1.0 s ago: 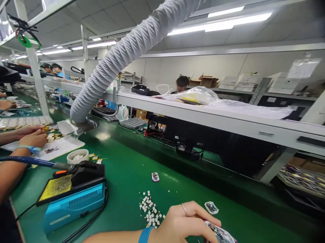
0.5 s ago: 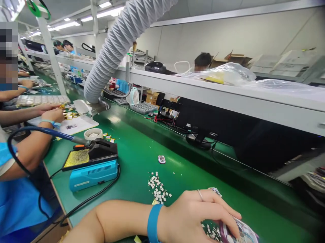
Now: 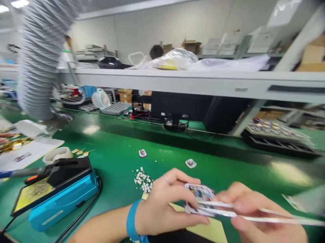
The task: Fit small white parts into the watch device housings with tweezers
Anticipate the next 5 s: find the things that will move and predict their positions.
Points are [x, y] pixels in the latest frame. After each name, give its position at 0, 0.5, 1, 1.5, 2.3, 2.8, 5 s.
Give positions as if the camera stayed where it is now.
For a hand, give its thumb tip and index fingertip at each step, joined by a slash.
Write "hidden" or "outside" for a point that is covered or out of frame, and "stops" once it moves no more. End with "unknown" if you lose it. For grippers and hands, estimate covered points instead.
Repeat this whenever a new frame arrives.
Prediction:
purple watch housing with circuit board: [200, 199] [203, 200] [202, 204] [203, 205] [204, 210] [204, 209] hidden
metal tweezers with white tips: [259, 215] [273, 217] [274, 228] outside outside outside outside
left hand: [212, 231]/[200, 210] [212, 232]/[205, 202] [218, 240]/[200, 221] outside/[200, 215] outside/[202, 212] outside/[201, 211] unknown
right hand: [230, 219]/[236, 210] [228, 227]/[245, 218] [230, 227]/[249, 225] outside/[263, 239] outside outside outside

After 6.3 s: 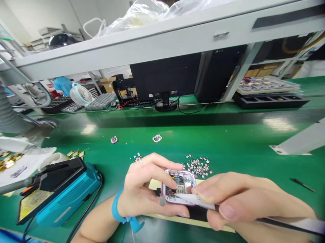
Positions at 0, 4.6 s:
purple watch housing with circuit board: [179, 187] [183, 167]
metal tweezers with white tips: [246, 215] [240, 199]
left hand: [193, 222]/[176, 189] [181, 177]/[175, 177]
right hand: [240, 218]/[222, 220] [213, 203]/[218, 199]

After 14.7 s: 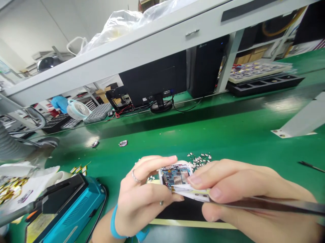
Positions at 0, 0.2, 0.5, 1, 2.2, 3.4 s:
purple watch housing with circuit board: [176, 178] [176, 177] [177, 179] [174, 184] [178, 187] [176, 188]
metal tweezers with white tips: [244, 203] [243, 199] [239, 210] [236, 212] [234, 219] [239, 206]
left hand: [176, 197]/[174, 200] [179, 197]/[173, 200] [181, 204]/[177, 194] [186, 214]/[171, 191] [189, 218]/[175, 189] [187, 220]/[171, 193]
right hand: [201, 213]/[213, 209] [201, 209]/[213, 203] [214, 213]/[213, 211] [230, 227]/[215, 219] [218, 236]/[221, 230] unknown

